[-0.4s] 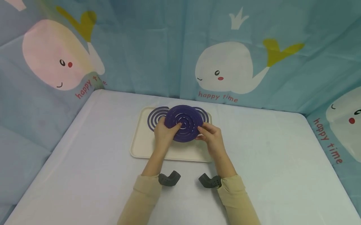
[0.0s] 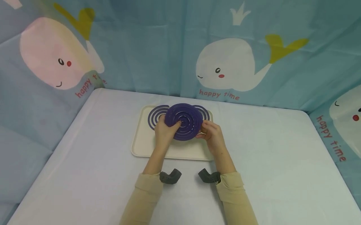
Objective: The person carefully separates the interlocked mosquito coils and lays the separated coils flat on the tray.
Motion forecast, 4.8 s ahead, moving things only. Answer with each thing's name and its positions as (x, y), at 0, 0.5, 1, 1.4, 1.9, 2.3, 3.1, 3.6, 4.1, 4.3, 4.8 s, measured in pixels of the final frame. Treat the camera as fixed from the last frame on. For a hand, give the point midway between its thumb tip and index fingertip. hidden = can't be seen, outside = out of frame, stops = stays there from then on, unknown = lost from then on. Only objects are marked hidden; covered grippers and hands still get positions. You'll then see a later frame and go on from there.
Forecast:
purple spiral mosquito coil: (183, 122) (186, 123) (184, 123) (184, 123) (184, 123) (185, 127) (186, 127) (178, 123) (174, 128) (171, 130) (159, 136)
purple spiral mosquito coil: (184, 122) (187, 123) (186, 123) (186, 125) (187, 124) (188, 128) (189, 129) (191, 127) (193, 129) (194, 130) (198, 135)
left hand: (171, 119) (174, 119) (172, 120) (173, 120) (173, 122) (173, 123) (175, 121) (169, 121) (163, 123) (161, 125) (151, 130)
right hand: (198, 125) (200, 126) (200, 126) (201, 126) (201, 126) (202, 128) (204, 126) (204, 126) (206, 127) (207, 128) (210, 131)

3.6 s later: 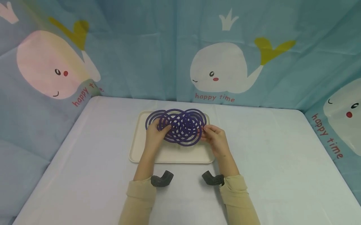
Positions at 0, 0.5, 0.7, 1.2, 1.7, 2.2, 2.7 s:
purple spiral mosquito coil: (174, 126) (170, 132) (167, 134) (156, 140) (149, 145) stops
purple spiral mosquito coil: (187, 129) (189, 131) (190, 133) (194, 138) (195, 141) (194, 143) (194, 146)
left hand: (165, 124) (160, 127) (157, 129) (147, 135) (140, 138) (140, 137) (137, 131)
right hand: (200, 128) (202, 129) (203, 130) (207, 133) (207, 135) stops

